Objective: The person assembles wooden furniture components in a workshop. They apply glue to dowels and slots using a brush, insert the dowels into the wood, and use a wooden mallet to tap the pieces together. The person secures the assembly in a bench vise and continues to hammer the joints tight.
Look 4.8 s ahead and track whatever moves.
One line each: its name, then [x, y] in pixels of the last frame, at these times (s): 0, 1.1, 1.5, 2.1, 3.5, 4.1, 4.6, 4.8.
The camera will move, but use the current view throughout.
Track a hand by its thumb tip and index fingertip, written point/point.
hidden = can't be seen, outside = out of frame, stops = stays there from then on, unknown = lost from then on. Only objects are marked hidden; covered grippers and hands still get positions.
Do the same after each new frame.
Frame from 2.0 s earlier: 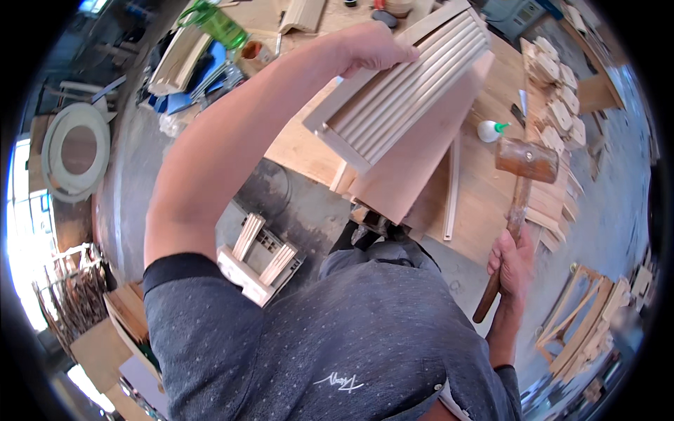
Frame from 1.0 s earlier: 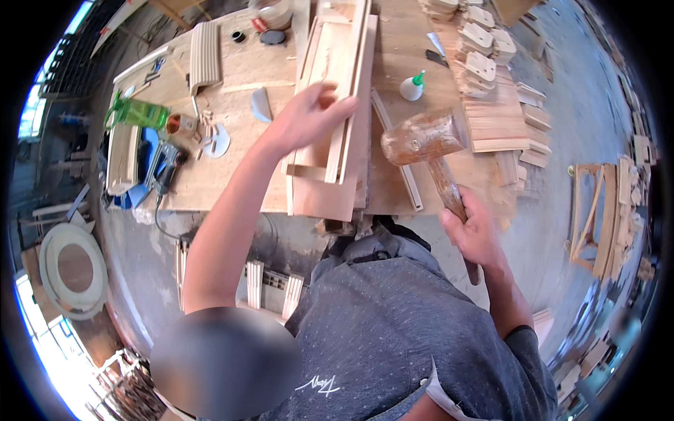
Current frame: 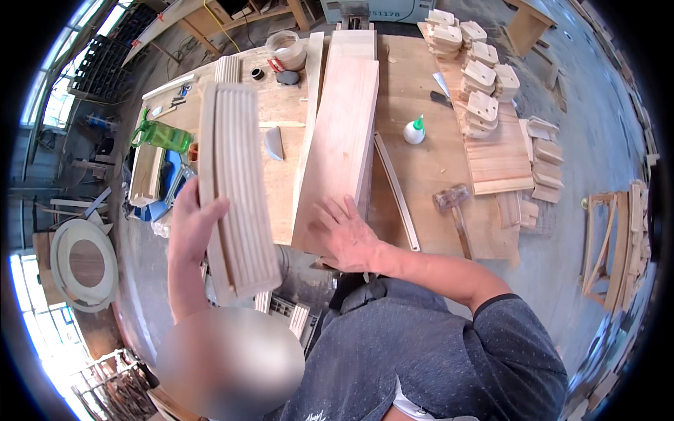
curved fluted wooden assembly: [238, 189] [283, 196] [327, 168] [336, 167] [342, 187] stops
long wooden block: [339, 153] [341, 47] [360, 78] stops
metal vise screw: [340, 269] [340, 269] [340, 269] [340, 269] [336, 280] stops
left hand: [223, 202]/[220, 182] [277, 222]/[270, 207] [325, 181]/[312, 175] [353, 187]/[345, 174] [356, 182]/[357, 176] stops
right hand: [326, 263]/[318, 228] [348, 96]/[346, 83] [384, 143]/[381, 132] [373, 264]/[374, 256] [319, 284]/[338, 270] [332, 276]/[321, 273] [317, 278]/[333, 271] [333, 273]/[320, 273]

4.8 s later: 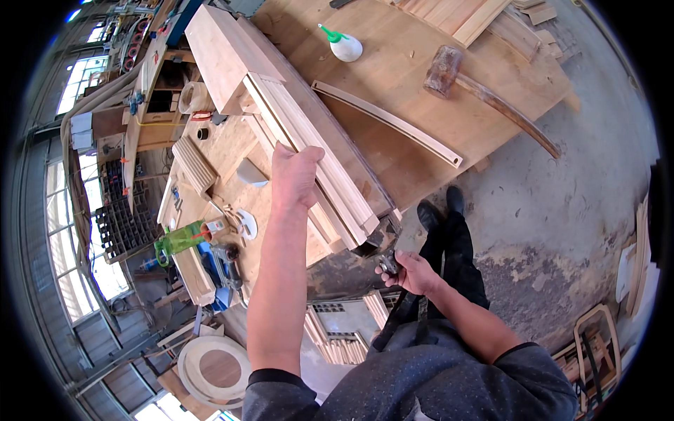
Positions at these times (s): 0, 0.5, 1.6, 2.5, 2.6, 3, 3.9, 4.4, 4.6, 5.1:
wooden mallet: [465, 83] [465, 83] [468, 120] [376, 205] [379, 209] [342, 242] [335, 244] [336, 246] [320, 258] [359, 231]
curved fluted wooden assembly: [311, 160] [312, 159] [312, 159] [317, 165] [311, 166] [297, 149] [296, 162] [297, 170] [294, 172] [305, 158]
left hand: [322, 149]/[317, 136] [319, 148]/[310, 139] [336, 168]/[323, 146] [344, 196]/[317, 146] [340, 215]/[315, 149] [326, 176]/[324, 157] [324, 187]/[319, 151] [333, 195]/[319, 154] [343, 204]/[314, 157] [347, 189]/[317, 143]
right hand: [395, 251]/[383, 259] [381, 266]/[395, 250] [482, 169]/[482, 152] [412, 255]/[404, 208] [414, 256]/[406, 213] [398, 269]/[393, 232] [366, 278]/[327, 246] [339, 273]/[326, 247] [331, 282]/[320, 256] [375, 277]/[337, 244]

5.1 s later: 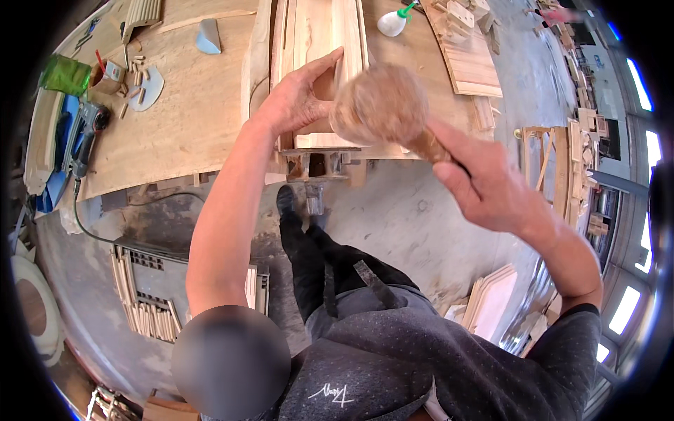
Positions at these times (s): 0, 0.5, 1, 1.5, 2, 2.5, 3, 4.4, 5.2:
wooden mallet: [405, 126] [403, 138] [411, 139] [454, 131] [461, 150] [409, 148] [409, 156] [481, 194] [464, 206]
curved fluted wooden assembly: [323, 51] [334, 47] [335, 42] [341, 39] [340, 42] [335, 39] [457, 23] [447, 61] [357, 46]
left hand: [344, 101]/[338, 51] [350, 117]/[337, 49] [351, 121]/[338, 47] [352, 120]/[336, 48] [349, 120]/[334, 49] [350, 119]/[336, 52] [337, 119]/[324, 66] [333, 137]/[290, 127] [279, 145]/[254, 117]
right hand: [436, 166]/[419, 117] [427, 177]/[417, 133] [435, 180]/[433, 136] [452, 185]/[445, 142] [454, 176]/[447, 141] [427, 185]/[421, 144] [424, 196]/[423, 153] [482, 219]/[480, 200] [465, 230]/[462, 218]

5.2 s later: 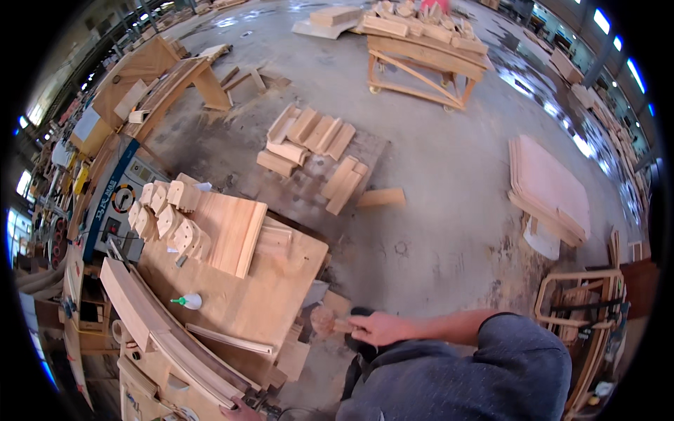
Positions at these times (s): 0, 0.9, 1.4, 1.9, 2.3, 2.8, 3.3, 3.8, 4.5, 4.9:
wooden mallet: [336, 324] [444, 169] [439, 102] [408, 53] [381, 27] [375, 18] [389, 18] [414, 24] [428, 49] [463, 58]
left hand: [245, 397]/[227, 396] [432, 177]/[417, 160] [442, 102]/[428, 96] [410, 54]/[397, 51] [384, 28]/[373, 27] [376, 19]/[370, 19] [390, 20]/[384, 19] [416, 24]/[409, 21] [431, 47]/[418, 45] [464, 56]/[452, 55]
right hand: [355, 336]/[350, 325] [459, 183]/[450, 173] [453, 108]/[442, 104] [419, 52]/[411, 54] [390, 26]/[384, 28] [380, 15]/[378, 18] [398, 16]/[396, 20] [474, 5]/[477, 5] [507, 9]/[508, 11] [489, 37]/[486, 35]

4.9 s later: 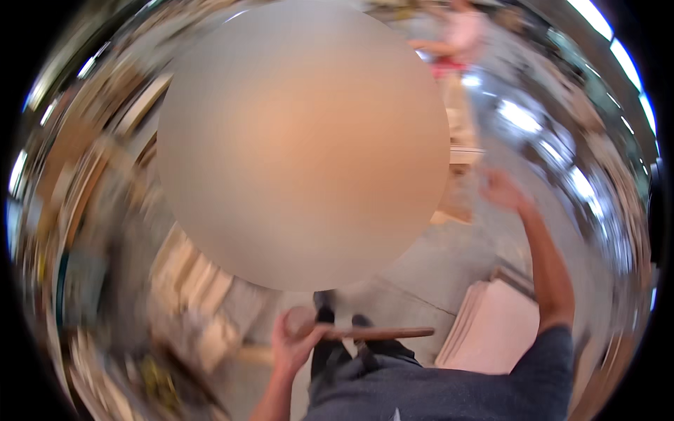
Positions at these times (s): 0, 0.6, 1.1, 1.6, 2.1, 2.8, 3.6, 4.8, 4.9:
wooden mallet: [321, 330] outside outside outside outside hidden hidden hidden hidden
left hand: [323, 330]/[299, 314] outside outside unknown
right hand: [482, 191]/[477, 175] outside outside outside outside unknown

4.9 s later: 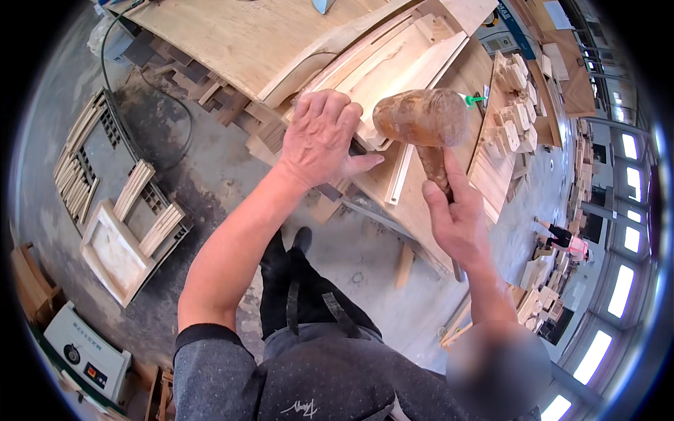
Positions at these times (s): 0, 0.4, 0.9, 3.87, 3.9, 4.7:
wooden mallet: [428, 144] [427, 150] [444, 181] [454, 254] [454, 254] [424, 253]
curved fluted wooden assembly: [388, 72] [388, 72] [394, 74] [400, 30] [405, 31] [451, 78]
left hand: [375, 158]/[358, 114] [377, 161]/[360, 116] [398, 116]/[380, 93] [415, 90]/[425, 90] [418, 90]/[427, 89] [405, 108]/[452, 101]
right hand: [435, 191]/[446, 149] [421, 191]/[437, 150] [434, 214]/[446, 185] [440, 247]/[443, 242] [440, 247]/[443, 242] [440, 234]/[448, 227]

